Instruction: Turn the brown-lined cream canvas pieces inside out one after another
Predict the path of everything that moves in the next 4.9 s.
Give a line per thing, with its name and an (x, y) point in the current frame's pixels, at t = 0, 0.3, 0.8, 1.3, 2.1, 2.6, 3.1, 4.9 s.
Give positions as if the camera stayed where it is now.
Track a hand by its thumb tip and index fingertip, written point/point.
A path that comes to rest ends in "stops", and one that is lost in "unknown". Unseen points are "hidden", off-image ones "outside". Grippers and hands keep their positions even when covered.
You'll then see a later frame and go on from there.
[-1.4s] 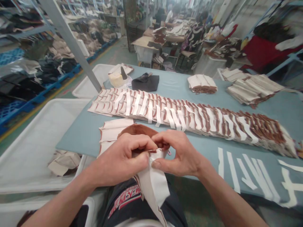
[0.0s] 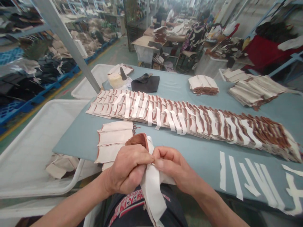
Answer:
brown-lined cream canvas piece: (148, 173) (149, 174) (147, 175) (148, 172) (144, 171) (144, 179) (144, 170) (62, 166)
left hand: (143, 165)/(154, 165) (146, 159)/(148, 168) (148, 184)/(141, 174) (160, 176)/(138, 181) (155, 170)/(139, 177) (149, 201)/(138, 216) (151, 226)/outside (19, 166)/(14, 170)
right hand: (151, 164)/(158, 169) (157, 165)/(160, 172) (154, 171)/(154, 180) (155, 178)/(158, 186) (162, 176)/(162, 184) (165, 214)/(164, 220) outside/(164, 205) (144, 163)/(148, 167)

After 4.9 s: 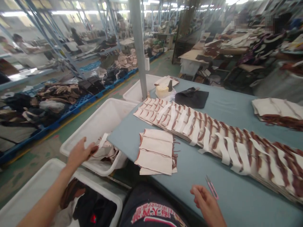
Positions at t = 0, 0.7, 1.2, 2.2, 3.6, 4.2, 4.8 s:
brown-lined cream canvas piece: (156, 151) (160, 148) (184, 134) outside hidden outside outside
left hand: (97, 143)/(94, 144) (151, 145)/(151, 144) (162, 154)/(161, 149) (223, 206)/(221, 215) outside outside outside
right hand: (191, 188)/(191, 193) (168, 175)/(171, 164) (194, 141)/(190, 145) outside outside outside outside

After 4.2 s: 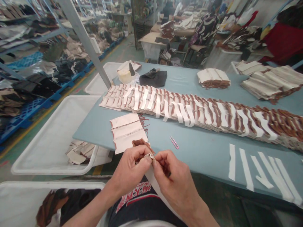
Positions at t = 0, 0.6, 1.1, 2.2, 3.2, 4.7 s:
brown-lined cream canvas piece: (151, 172) (146, 161) (147, 162) (149, 150) (155, 156) (158, 153)
left hand: (152, 158)/(148, 167) (148, 156)/(145, 164) (149, 151)/(146, 161) (152, 142)/(150, 156) (153, 139)/(149, 149) (150, 137)/(156, 140)
right hand: (155, 161)/(155, 164) (149, 160)/(152, 163) (153, 165)/(155, 172) (157, 154)/(163, 159) (162, 144)/(161, 132) (155, 143)/(170, 141)

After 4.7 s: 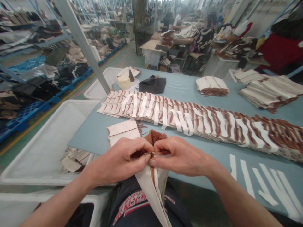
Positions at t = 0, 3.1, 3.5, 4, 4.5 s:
brown-lined cream canvas piece: (153, 175) (165, 160) (169, 162) (153, 177) (152, 178)
white fabric strip: (233, 166) (207, 149) (174, 145) (169, 155) (162, 159)
left hand: (146, 155)/(152, 159) (162, 154)/(161, 156) (180, 151)/(172, 156) (161, 155)/(159, 151) (162, 151)/(156, 160)
right hand: (151, 162)/(167, 162) (213, 139)/(209, 148) (183, 148)/(182, 149) (172, 147)/(167, 164) (170, 145)/(159, 166)

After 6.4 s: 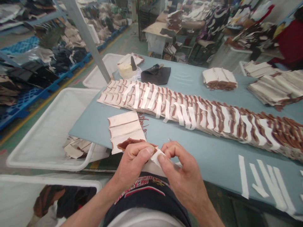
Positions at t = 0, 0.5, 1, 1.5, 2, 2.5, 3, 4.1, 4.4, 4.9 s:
brown-lined cream canvas piece: (148, 161) (151, 167) (153, 169) (153, 168) (148, 164) (154, 172) (153, 168) (153, 167) (156, 163) (158, 164)
white fabric strip: (159, 158) (160, 164) (163, 164) (162, 168) (164, 173) (157, 165) (166, 165) (159, 191) (160, 188) (159, 187)
left hand: (152, 148)/(147, 165) (152, 150)/(150, 169) (156, 156)/(158, 167) (160, 159)/(158, 167) (157, 168)/(157, 179) (149, 159)/(150, 163) (161, 161)/(157, 164) (149, 155)/(150, 159) (150, 161)/(160, 164) (149, 162)/(162, 160)
right hand: (162, 154)/(167, 166) (164, 159)/(169, 172) (166, 159)/(171, 171) (163, 158)/(166, 168) (160, 153)/(164, 167) (160, 148)/(154, 148) (157, 163)/(158, 164) (143, 169)/(165, 165) (165, 148)/(178, 165) (157, 150)/(168, 166)

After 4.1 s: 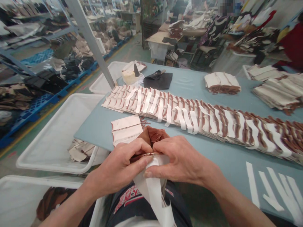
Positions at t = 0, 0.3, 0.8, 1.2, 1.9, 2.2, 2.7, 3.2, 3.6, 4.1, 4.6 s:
brown-lined cream canvas piece: (151, 169) (154, 164) (156, 166) (152, 168) (155, 171) (154, 181) (154, 185) (156, 192) (159, 171) (174, 191) (169, 190)
white fabric strip: (156, 192) (157, 189) (157, 188) (161, 192) (158, 202) (153, 214) (159, 224) outside (144, 188) (132, 201) hidden
left hand: (148, 157)/(149, 161) (148, 163)/(158, 166) (148, 164)/(160, 162) (151, 154)/(148, 168) (158, 172)/(151, 176) (163, 183)/(151, 188) (154, 182)/(141, 191) (153, 206)/(137, 224) (138, 145)/(125, 155) (165, 155)/(170, 160) (165, 155)/(170, 164)
right hand: (142, 170)/(163, 167) (161, 149)/(176, 167) (155, 152)/(166, 169) (165, 164)/(169, 177) (163, 171)/(170, 180) (161, 189)/(172, 189) (162, 181)/(167, 184) (166, 215)/(168, 180) (181, 154)/(178, 158) (186, 157)/(195, 169) (179, 155)/(186, 162)

